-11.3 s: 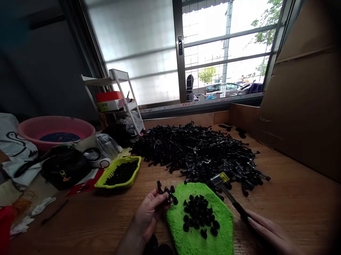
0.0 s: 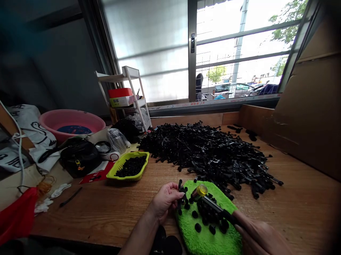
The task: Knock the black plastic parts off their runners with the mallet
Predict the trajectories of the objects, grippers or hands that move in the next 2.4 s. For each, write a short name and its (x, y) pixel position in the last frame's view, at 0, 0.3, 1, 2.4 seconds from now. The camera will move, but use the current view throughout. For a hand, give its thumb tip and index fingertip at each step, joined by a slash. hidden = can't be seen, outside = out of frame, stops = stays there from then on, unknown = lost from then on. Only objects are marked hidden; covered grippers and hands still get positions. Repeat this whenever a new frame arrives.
mallet with yellow tip and black handle: hidden hidden (223, 185) (221, 201)
black plastic runner with round parts: (182, 196) (182, 196) (181, 195) (188, 199)
left hand: (185, 193)/(182, 190) (186, 194)/(181, 191) (186, 194)/(180, 191) (190, 199)/(189, 194)

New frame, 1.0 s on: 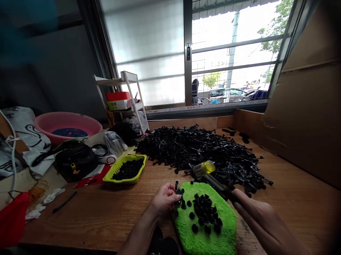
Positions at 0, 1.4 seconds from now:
mallet with yellow tip and black handle: (217, 185) (216, 201)
black plastic runner with round parts: (178, 197) (185, 200)
left hand: (183, 195)/(177, 193) (187, 200)/(186, 196)
right hand: (238, 208)/(226, 202) (242, 220)/(228, 215)

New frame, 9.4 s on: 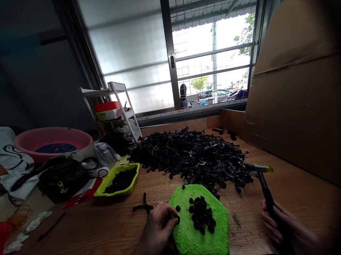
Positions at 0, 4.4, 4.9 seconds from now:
black plastic runner with round parts: (157, 211) (172, 208) (172, 209)
left hand: (176, 217)/(178, 218) (172, 202)/(169, 209) (173, 203)/(169, 210)

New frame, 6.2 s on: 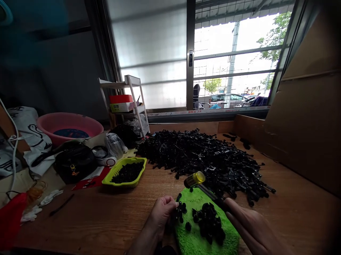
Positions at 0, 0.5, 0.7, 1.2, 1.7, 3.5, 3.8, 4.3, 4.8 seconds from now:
mallet with yellow tip and black handle: (210, 194) (201, 205) (211, 195) (219, 207) (201, 208) (226, 218) (221, 213) (221, 218) hidden
black plastic runner with round parts: (178, 210) (179, 211) (179, 209) (180, 209) (179, 210) (183, 219) stops
left hand: (181, 202)/(174, 208) (180, 202)/(173, 207) (181, 202)/(174, 209) (182, 202)/(178, 208) (182, 205)/(175, 209) (185, 211)/(179, 212) stops
right hand: (229, 215)/(222, 221) (223, 216)/(220, 221) (232, 212)/(225, 214) (244, 231)/(229, 222) (222, 222)/(221, 229) (252, 250)/outside (250, 240)/(236, 243) (244, 250)/(237, 254) unknown

